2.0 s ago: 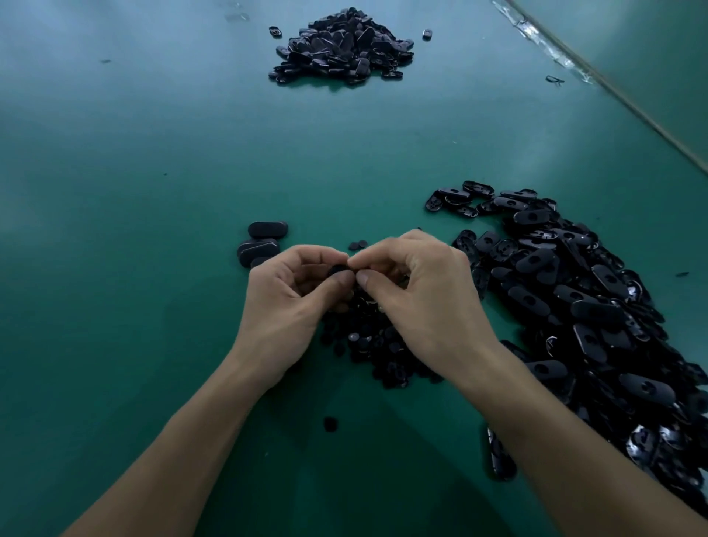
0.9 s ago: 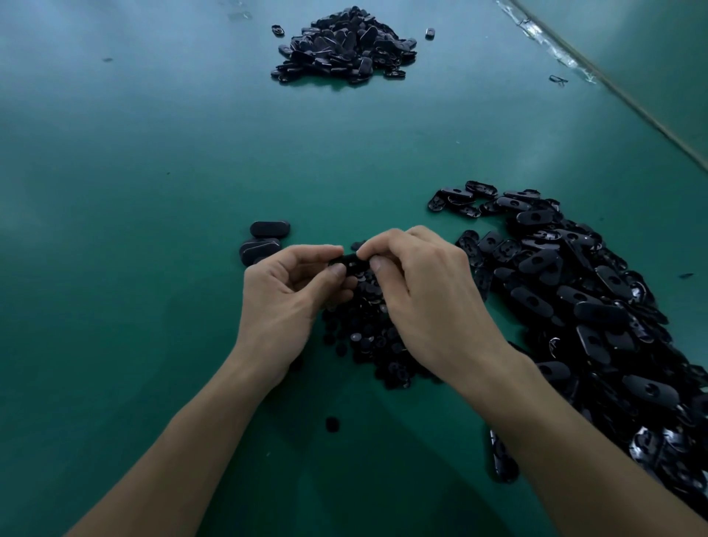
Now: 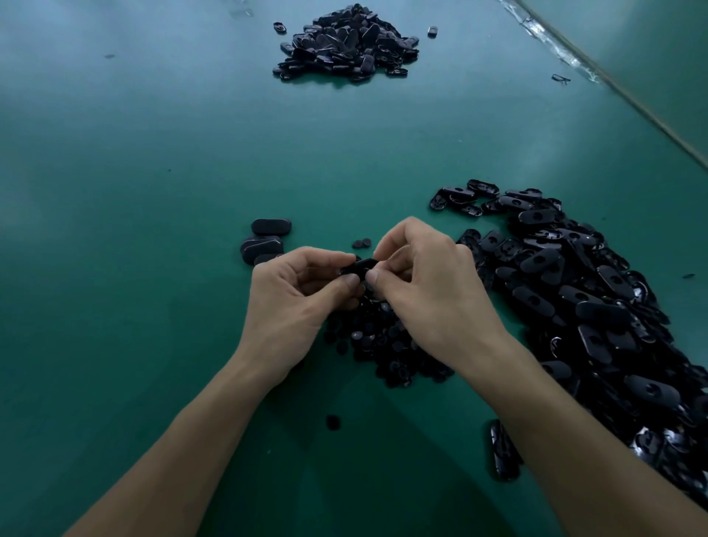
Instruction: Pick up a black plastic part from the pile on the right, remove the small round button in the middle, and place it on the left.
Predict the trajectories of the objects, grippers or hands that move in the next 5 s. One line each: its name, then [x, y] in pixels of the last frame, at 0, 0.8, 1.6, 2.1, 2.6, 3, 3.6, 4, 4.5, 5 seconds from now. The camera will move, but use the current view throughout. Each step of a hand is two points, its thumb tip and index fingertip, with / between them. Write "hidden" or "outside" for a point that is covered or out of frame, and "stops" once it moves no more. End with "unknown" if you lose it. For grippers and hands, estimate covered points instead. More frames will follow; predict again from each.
black oval plastic part: [358, 268] [358, 271] [353, 269] [356, 271] [321, 252] [284, 246] [276, 250] stops
black oval plastic part: hidden hidden hidden hidden hidden [466, 244] [386, 257] [360, 266] [356, 260] [325, 253]
left hand: [353, 282]/[353, 265] [360, 284]/[356, 268] [356, 276]/[354, 265] [357, 281]/[356, 263] [319, 256]/[319, 236] [286, 239]/[279, 228] [348, 254]/[347, 241] [344, 259]/[347, 262] [359, 274]/[353, 254] [320, 246]/[322, 254]
right hand: [372, 269]/[377, 264] [368, 270]/[387, 267] [367, 272]/[353, 263] [370, 272]/[361, 267] [412, 243]/[403, 223] [467, 249]/[468, 233] [396, 255]/[377, 240] [370, 267]/[368, 262] [375, 269]/[365, 259] [375, 293]/[370, 286]

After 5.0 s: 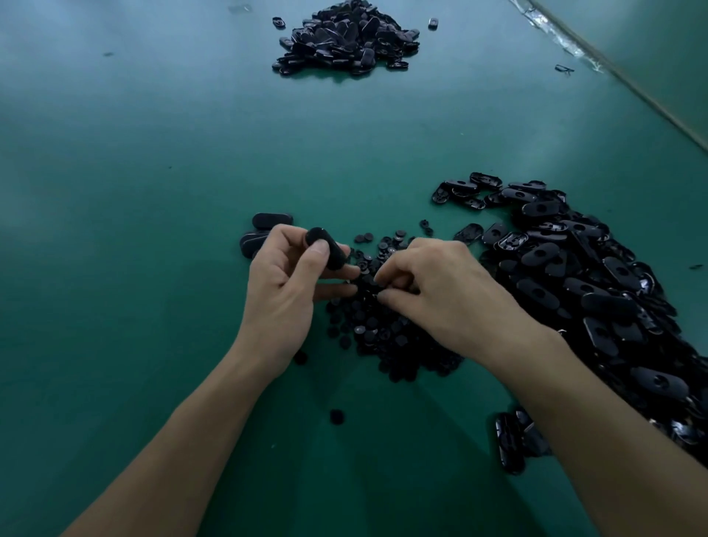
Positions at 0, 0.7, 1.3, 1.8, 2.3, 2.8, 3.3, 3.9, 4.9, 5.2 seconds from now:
black oval plastic part: [326, 248] [334, 238] [352, 252] [353, 255] [356, 262] [354, 266] [345, 264] [358, 265] [367, 273] [308, 241]
left hand: [321, 241]/[323, 249] [337, 249]/[329, 233] [344, 257]/[342, 237] [351, 269]/[351, 242] [356, 273]/[360, 249] [359, 278]/[362, 252] [351, 270]/[354, 255] [359, 271]/[353, 248] [364, 280]/[358, 268] [311, 240]/[308, 226]
right hand: [377, 288]/[371, 281] [373, 278]/[360, 259] [389, 263]/[379, 264] [388, 268]/[379, 255] [376, 257]/[364, 247] [370, 269]/[364, 266] [363, 266]/[348, 254] [366, 270]/[363, 265] [380, 269]/[367, 266] [462, 238]/[443, 211]

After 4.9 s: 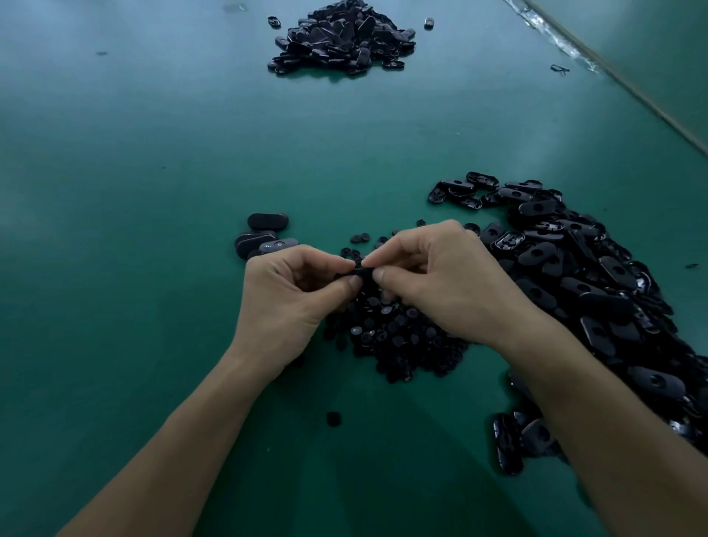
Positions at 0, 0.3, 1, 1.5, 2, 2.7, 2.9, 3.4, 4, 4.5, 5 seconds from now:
black oval plastic part: [363, 273] [303, 242] [271, 247] stops
left hand: [360, 281]/[354, 269] [306, 240]/[303, 227] [288, 240]/[285, 227] [351, 260]/[356, 250] [353, 263]/[355, 246] [331, 251]/[329, 239] [330, 255]/[331, 244] [332, 256]/[332, 244] [345, 269]/[345, 253] [354, 275]/[353, 261] [348, 269]/[344, 256]
right hand: [376, 270]/[363, 266] [460, 238]/[440, 211] [474, 209]/[454, 195] [365, 254]/[367, 246] [366, 257]/[366, 260] [381, 279]/[376, 280] [380, 277]/[376, 281] [389, 257]/[373, 247] [377, 255]/[357, 247] [367, 260]/[353, 261] [364, 257]/[355, 255]

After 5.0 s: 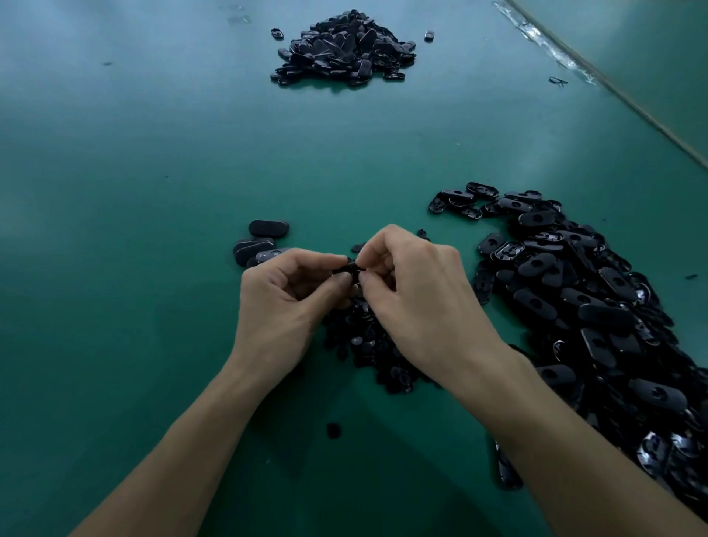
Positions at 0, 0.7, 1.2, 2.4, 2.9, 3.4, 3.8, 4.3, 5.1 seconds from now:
black oval plastic part: [348, 270] [348, 272] [347, 275] [352, 274] [352, 280] [287, 254] [273, 251] hidden hidden
left hand: [349, 279]/[345, 266] [349, 280]/[347, 267] [352, 285]/[350, 271] [351, 285]/[348, 264] [354, 285]/[350, 272] [292, 246]/[288, 229] [284, 251]/[278, 239] [311, 256]/[310, 256] [321, 263]/[322, 265]
right hand: [365, 267]/[356, 265] [368, 273]/[351, 271] [362, 268]/[355, 269] [364, 283]/[352, 274] [367, 284]/[350, 276] [442, 264]/[436, 235] [441, 255]/[435, 244] [442, 261]/[433, 260] [484, 258]/[481, 247]

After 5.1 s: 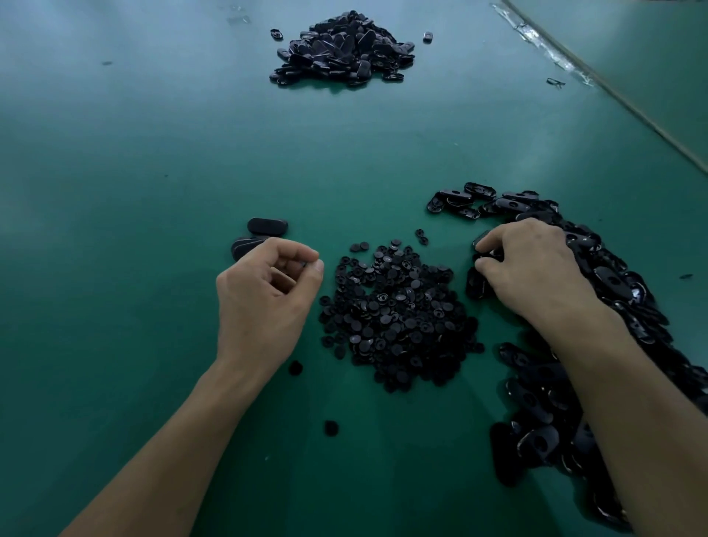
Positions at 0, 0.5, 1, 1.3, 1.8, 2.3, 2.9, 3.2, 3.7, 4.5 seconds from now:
black oval plastic part: hidden [484, 253] [451, 239] [377, 268] [349, 266] [314, 272] [341, 254] [341, 257] [346, 264] [347, 272]
left hand: [320, 262]/[320, 263] [318, 261]/[319, 263] [333, 259]/[327, 259] [362, 274]/[351, 256] [354, 270]/[346, 250] [319, 253]/[317, 242] [341, 264]/[332, 248] [336, 264]/[334, 249] [345, 271]/[344, 252] [352, 282]/[351, 264]
right hand: [481, 257]/[478, 246] [496, 258]/[477, 234] [438, 241]/[440, 228] [383, 264]/[373, 250] [370, 271]/[367, 267] [373, 295]/[367, 289] [375, 292]/[376, 297] [379, 287]/[374, 285] [374, 267]/[353, 267] [362, 273]/[354, 267]

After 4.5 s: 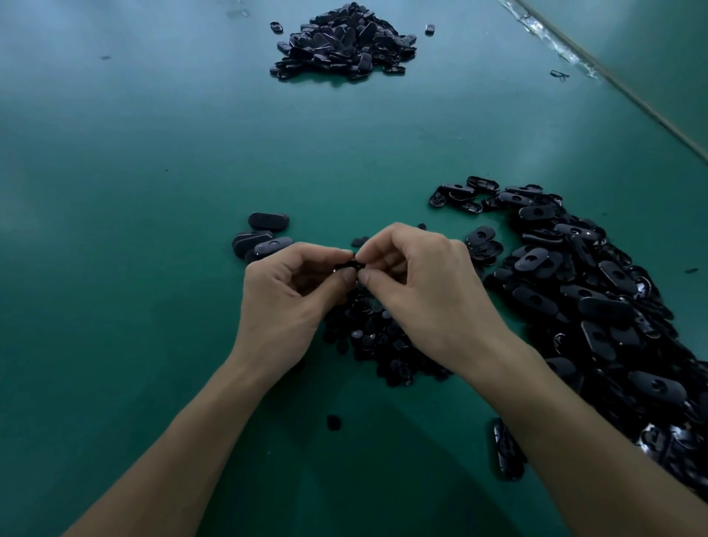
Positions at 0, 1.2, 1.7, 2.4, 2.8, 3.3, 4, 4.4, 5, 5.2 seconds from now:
black oval plastic part: [348, 267] [353, 268] [350, 265] [354, 262] [349, 260] [348, 264] [345, 263] [352, 268] [353, 268] [309, 247]
left hand: [353, 276]/[353, 258] [354, 277]/[354, 262] [355, 273]/[354, 253] [352, 274]/[351, 257] [350, 274]/[346, 256] [351, 277]/[350, 258] [350, 272]/[339, 255] [356, 280]/[349, 258] [352, 275]/[348, 263] [310, 249]/[308, 235]
right hand: [364, 268]/[355, 261] [368, 265]/[375, 270] [371, 263]/[368, 275] [364, 261]/[370, 266] [360, 260]/[382, 267] [362, 265]/[374, 271] [359, 259]/[348, 238] [365, 270]/[356, 265] [372, 263]/[354, 256] [433, 243]/[422, 219]

